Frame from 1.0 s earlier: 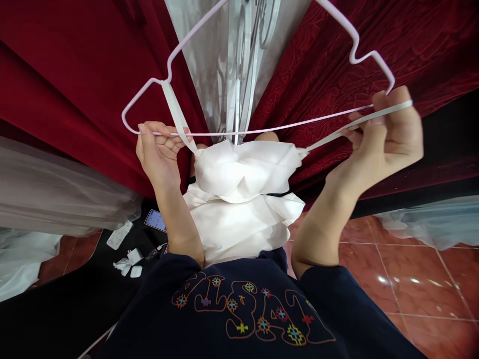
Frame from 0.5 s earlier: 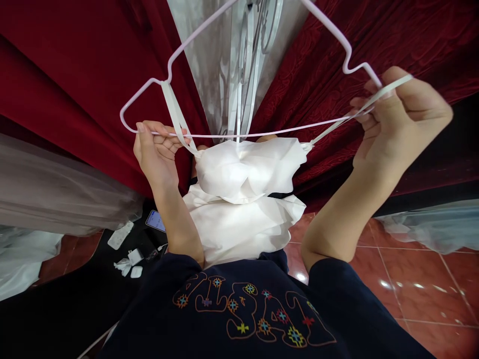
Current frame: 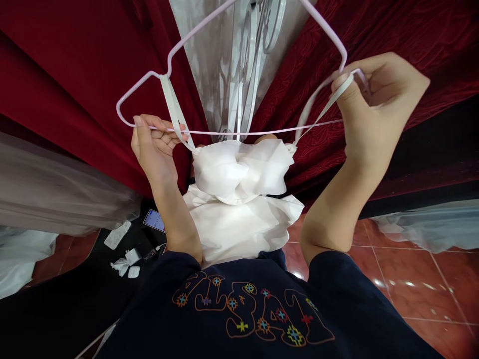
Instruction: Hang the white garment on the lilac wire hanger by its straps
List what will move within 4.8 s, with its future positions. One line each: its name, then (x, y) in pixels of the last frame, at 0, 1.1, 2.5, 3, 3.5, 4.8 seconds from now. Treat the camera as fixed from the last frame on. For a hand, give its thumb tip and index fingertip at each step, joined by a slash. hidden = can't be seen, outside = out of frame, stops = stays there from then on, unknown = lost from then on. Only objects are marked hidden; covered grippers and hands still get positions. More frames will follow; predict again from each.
left hand: (128, 108)/(160, 131) (175, 129)/(189, 141) (179, 122)/(194, 138) (178, 117)/(193, 139) (176, 116)/(192, 139) (166, 103)/(151, 77)
right hand: (332, 82)/(332, 81) (249, 134)/(239, 135) (297, 113)/(301, 104) (305, 93)/(308, 88) (403, 113)/(408, 105) (270, 130)/(287, 96)

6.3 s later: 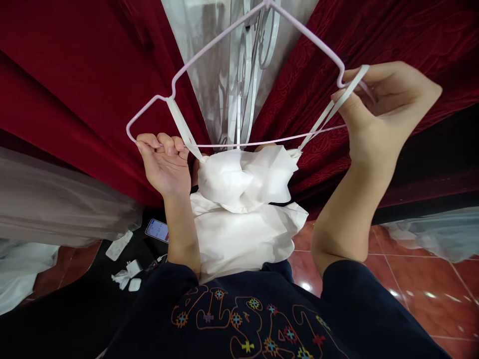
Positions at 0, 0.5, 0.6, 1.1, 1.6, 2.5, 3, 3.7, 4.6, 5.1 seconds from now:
lilac wire hanger: (245, 145) (246, 142) (244, 143) (250, 144) (245, 146) (236, 150) (233, 148) (233, 153) (236, 152) (242, 151)
white garment with straps: (244, 207) (243, 208) (242, 207) (241, 208) (236, 208) (238, 211) (240, 209) (240, 211) (238, 212) (235, 212)
left hand: (134, 133)/(157, 152) (143, 134)/(164, 152) (141, 134)/(162, 151) (194, 147)/(201, 149) (57, 130)/(116, 105) (186, 140)/(198, 149) (183, 140)/(197, 146) (177, 138)/(191, 149) (186, 142)/(195, 150) (116, 165)/(101, 156)
right hand: (326, 97)/(338, 83) (282, 128)/(282, 121) (268, 138)/(269, 129) (259, 146)/(253, 146) (257, 147)/(251, 148) (262, 154)/(256, 150) (276, 155)/(279, 151) (326, 122)/(323, 113) (278, 152)/(271, 149) (286, 148)/(277, 146)

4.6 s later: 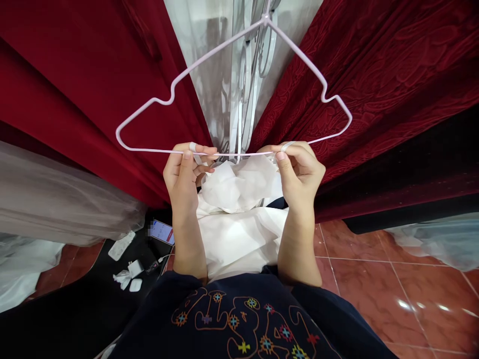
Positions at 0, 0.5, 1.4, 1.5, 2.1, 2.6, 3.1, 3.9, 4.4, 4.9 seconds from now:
lilac wire hanger: (236, 155) (243, 154) (245, 153) (243, 153) (238, 155) (244, 155) (245, 154) (244, 145) (246, 147) (232, 151)
left hand: (189, 144)/(197, 152) (124, 165)/(111, 156) (137, 118)/(154, 120) (144, 135)/(165, 140) (155, 140)/(174, 154) (159, 139)/(174, 152) (163, 140)/(179, 153) (192, 150)/(199, 151) (105, 155)/(156, 123) (192, 146)/(208, 155)
right hand: (276, 155)/(269, 152) (284, 151)/(276, 149) (280, 154)/(273, 153) (278, 154)/(271, 152) (377, 124)/(393, 105) (335, 99)/(332, 95) (329, 96)/(350, 85) (247, 160)/(247, 157) (253, 159)/(257, 148) (236, 169)/(234, 163)

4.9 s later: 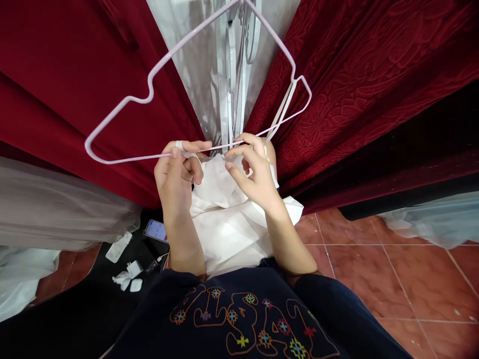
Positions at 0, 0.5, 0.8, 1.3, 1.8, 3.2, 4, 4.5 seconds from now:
lilac wire hanger: (221, 147) (223, 146) (226, 146) (229, 148) (227, 145) (232, 145) (239, 146) (241, 144)
white garment with straps: (229, 209) (234, 206) (237, 207) (234, 209) (242, 207) (230, 209) (242, 206) (239, 206)
left hand: (176, 143)/(196, 152) (174, 137)/(192, 153) (172, 135)/(190, 152) (173, 128)/(188, 150) (180, 133)/(192, 149) (146, 107)/(153, 111) (104, 135)/(151, 156) (111, 129)/(152, 156)
right hand: (227, 165)/(225, 158) (276, 141)/(276, 141) (285, 144)/(283, 149) (322, 136)/(313, 122) (425, 124)/(416, 116) (254, 143)/(265, 126) (369, 105)/(386, 82) (337, 80)/(345, 59)

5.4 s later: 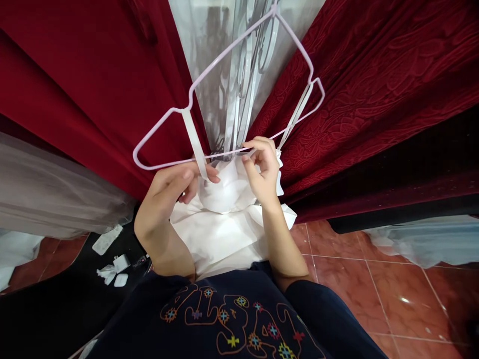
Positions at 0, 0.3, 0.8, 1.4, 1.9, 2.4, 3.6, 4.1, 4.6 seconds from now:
lilac wire hanger: (236, 152) (232, 146) (225, 149) (232, 145) (233, 145) (231, 148) (240, 148) (247, 146) (258, 144)
white garment with straps: (229, 211) (228, 208) (227, 209) (231, 207) (230, 208) (226, 213) (236, 214) (225, 212) (217, 210)
left hand: (192, 165)/(215, 172) (55, 151)/(124, 110) (176, 138)/(199, 152) (171, 122)/(194, 149) (174, 124)/(194, 148) (175, 126)/(195, 150) (181, 123)/(197, 149) (196, 130)/(204, 145) (149, 147)/(120, 122)
right hand: (243, 155)/(240, 147) (237, 154)/(235, 144) (231, 164)/(230, 144) (279, 150)/(280, 144) (274, 154)/(278, 145) (281, 157)/(288, 156) unknown

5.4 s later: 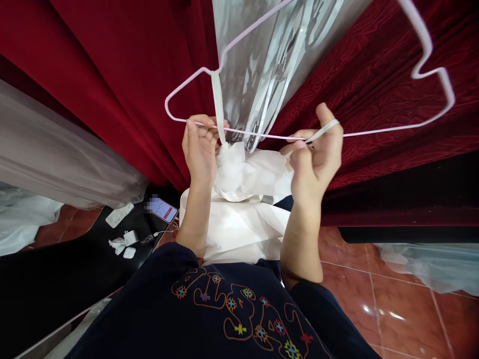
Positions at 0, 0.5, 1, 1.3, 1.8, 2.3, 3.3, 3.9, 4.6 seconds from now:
lilac wire hanger: (284, 138) (284, 142) (281, 138) (289, 134) (265, 136) (259, 132) (266, 133) (262, 134) (280, 137)
left hand: (180, 112)/(206, 126) (172, 109)/(201, 129) (171, 102)/(201, 126) (181, 105)/(208, 126) (223, 120)/(237, 129) (211, 113)/(221, 125) (215, 95)/(222, 129) (211, 93)/(215, 131) (196, 128)/(195, 112)

